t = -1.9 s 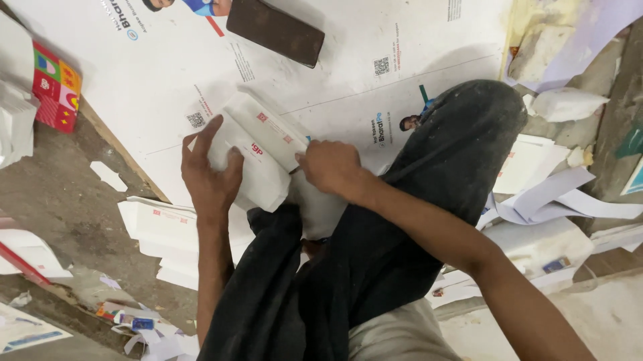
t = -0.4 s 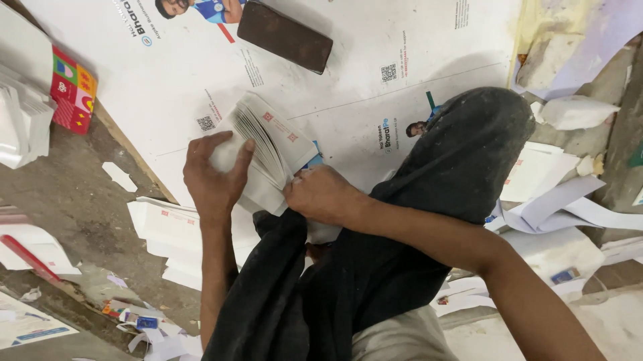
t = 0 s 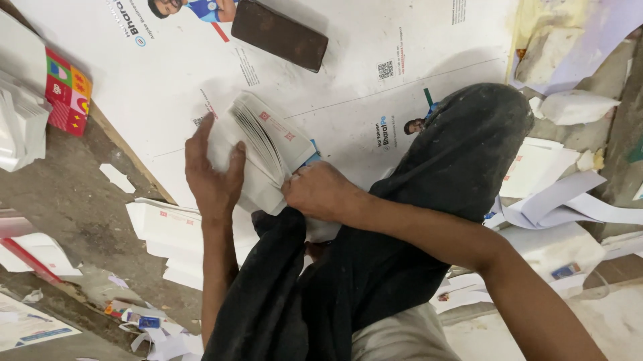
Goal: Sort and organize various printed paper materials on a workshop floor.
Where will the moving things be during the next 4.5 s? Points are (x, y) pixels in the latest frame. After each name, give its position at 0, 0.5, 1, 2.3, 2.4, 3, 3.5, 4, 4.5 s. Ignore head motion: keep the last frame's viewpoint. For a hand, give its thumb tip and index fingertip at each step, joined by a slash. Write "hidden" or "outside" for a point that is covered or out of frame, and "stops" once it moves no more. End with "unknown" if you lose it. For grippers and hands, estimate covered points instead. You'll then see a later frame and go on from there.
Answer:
stack of small white igp envelopes: (261, 150) (260, 153) (260, 151) (260, 151) (260, 152) (261, 151) (257, 146) (238, 143) (230, 173)
left hand: (242, 145)/(220, 126) (244, 143)/(223, 128) (250, 142)/(227, 134) (239, 147)/(220, 125) (237, 146)/(228, 134) (250, 140)/(226, 134) (231, 172)/(181, 139) (233, 186)/(218, 169) (232, 172)/(213, 160)
right hand: (296, 196)/(296, 185) (291, 193)/(301, 187) (295, 195)/(299, 190) (294, 193)/(298, 187) (292, 194)/(296, 189) (294, 192)/(298, 188) (261, 168)/(271, 125) (256, 163)/(259, 136) (249, 169)/(248, 164)

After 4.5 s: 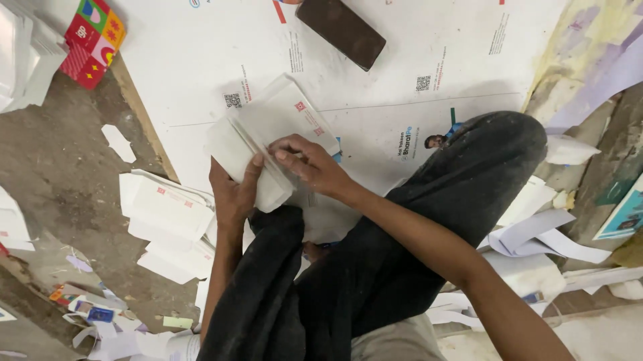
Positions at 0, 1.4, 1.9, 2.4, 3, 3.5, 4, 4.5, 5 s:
stack of small white igp envelopes: (256, 155) (272, 128) (279, 136) (226, 234) (53, 219) outside outside outside outside
loose pile of small white envelopes: (12, 221) (12, 221) (12, 221) (12, 221) (12, 221) (12, 221) (3, 201) outside outside
red utility knife: outside outside outside outside outside (18, 268) (45, 272) stops
thin bunch of small white envelopes: hidden (234, 187) (245, 177) stops
left hand: (260, 154)/(239, 140) (233, 187)/(228, 173) (251, 234)/(207, 207) (209, 242)/(202, 227) (3, 228)/outside (19, 270)/outside (0, 219)/outside (4, 226)/outside outside
right hand: (279, 154)/(274, 150) (291, 125)/(292, 97) (298, 129)/(295, 110) (252, 236)/(219, 220) (33, 220)/(46, 189) outside outside outside outside

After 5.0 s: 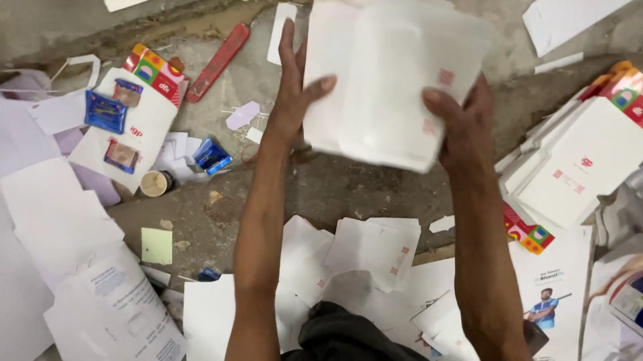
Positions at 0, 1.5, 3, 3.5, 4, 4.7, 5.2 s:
stack of small white igp envelopes: (387, 82) (440, 208) hidden hidden (463, 301) (504, 329) (487, 301)
loose pile of small white envelopes: (367, 88) (443, 209) hidden hidden (463, 301) (504, 329) (489, 300)
thin red rubber band: hidden hidden hidden hidden hidden (515, 343) (478, 291)
left hand: (338, 89)/(293, 24) (403, 225)/(419, 184) unknown
right hand: (424, 99)/(443, 60) (445, 227)/(470, 188) outside outside outside (497, 355)/(507, 346) (473, 324)/(476, 304)

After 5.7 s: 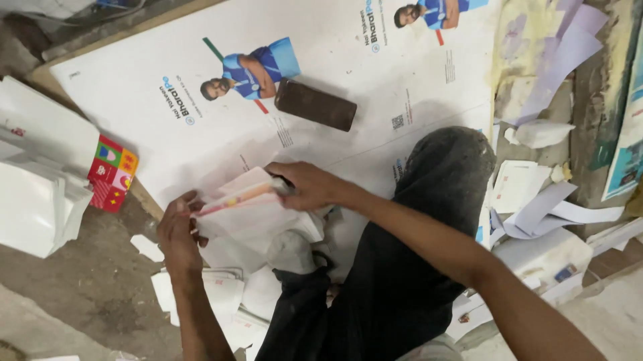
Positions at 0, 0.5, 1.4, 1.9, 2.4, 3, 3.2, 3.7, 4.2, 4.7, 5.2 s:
stack of small white igp envelopes: (244, 209) (252, 218) (246, 225) (242, 221) (248, 234) (162, 350) outside outside hidden hidden hidden
loose pile of small white envelopes: (244, 204) (251, 213) (243, 220) (239, 216) (247, 229) (162, 350) outside outside hidden hidden hidden
thin bunch of small white envelopes: (293, 177) (293, 177) (293, 177) (293, 177) (293, 177) (293, 177) (293, 177) (293, 177) (293, 177) (250, 193) (247, 195)
left hand: (179, 202)/(195, 196) (209, 208)/(221, 216) (198, 244)/(199, 234) (201, 247)/(207, 239) (250, 260)/(229, 241) outside/(160, 338) outside outside (203, 345)/(194, 340) (244, 232)/(220, 215) (231, 231)/(188, 224)
right hand: (285, 198)/(269, 169) (302, 189)/(270, 189) (320, 218)/(289, 194) (307, 197)/(284, 190) (289, 244)/(279, 199) (165, 297)/(166, 270) (117, 340)/(103, 321) (129, 335)/(110, 324) (199, 267)/(189, 254) (303, 203)/(317, 172) (292, 207)/(288, 191)

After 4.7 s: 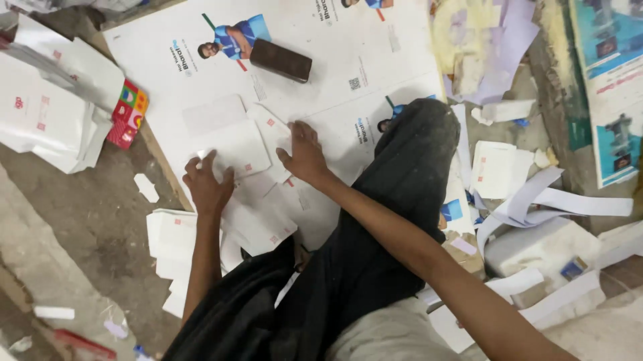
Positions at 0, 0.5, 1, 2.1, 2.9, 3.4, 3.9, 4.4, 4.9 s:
thin bunch of small white envelopes: (241, 142) (237, 140) (223, 146) (211, 224) (175, 237) stops
stack of large igp envelopes with colorful flaps: (35, 108) (35, 108) (35, 108) (35, 108) (14, 92) (13, 98) (15, 98) (23, 95) (5, 87)
left hand: (229, 164)/(210, 146) (217, 158)/(184, 151) (200, 176)/(194, 171) (199, 238)/(201, 229) (41, 153)/(43, 154) (41, 135)/(48, 146) (49, 137)/(47, 139) (48, 124)/(41, 125) (24, 116)/outside
right hand: (282, 146)/(295, 118) (266, 134)/(265, 125) (275, 121)/(275, 121) (219, 229)/(211, 215) (65, 84)/(75, 73) (72, 104)/(83, 100) (76, 111)/(90, 101) (269, 147)/(268, 134) (274, 148)/(271, 140)

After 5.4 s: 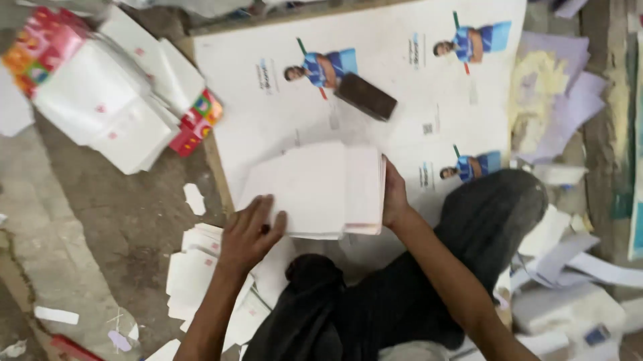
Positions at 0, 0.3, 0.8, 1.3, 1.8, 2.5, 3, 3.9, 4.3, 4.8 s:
stack of large igp envelopes with colorful flaps: (80, 85) (80, 85) (80, 85) (80, 85) (80, 85) (80, 85) (82, 93) (78, 87) (78, 77) (304, 207)
stack of white envelope blanks: (313, 191) (305, 204) (309, 183) (282, 211) (313, 244) (293, 171) (296, 176) (298, 175) (301, 174) (287, 139)
left hand: (258, 217)/(270, 206) (285, 222)/(270, 212) (299, 195)/(283, 188) (286, 222)/(284, 202) (298, 238)/(290, 229) (166, 147)/(152, 138) (158, 122)/(142, 123) (145, 125)/(139, 118) (131, 139)/(126, 131) (268, 159)/(251, 130)
right hand: (375, 161)/(354, 165) (355, 214)/(352, 207) (321, 178)/(325, 157) (321, 207)/(324, 181) (334, 232)/(333, 215) (334, 181)/(344, 183) (335, 183)/(341, 185) (337, 185)/(345, 187) (334, 185)/(343, 181) (317, 184)/(314, 175)

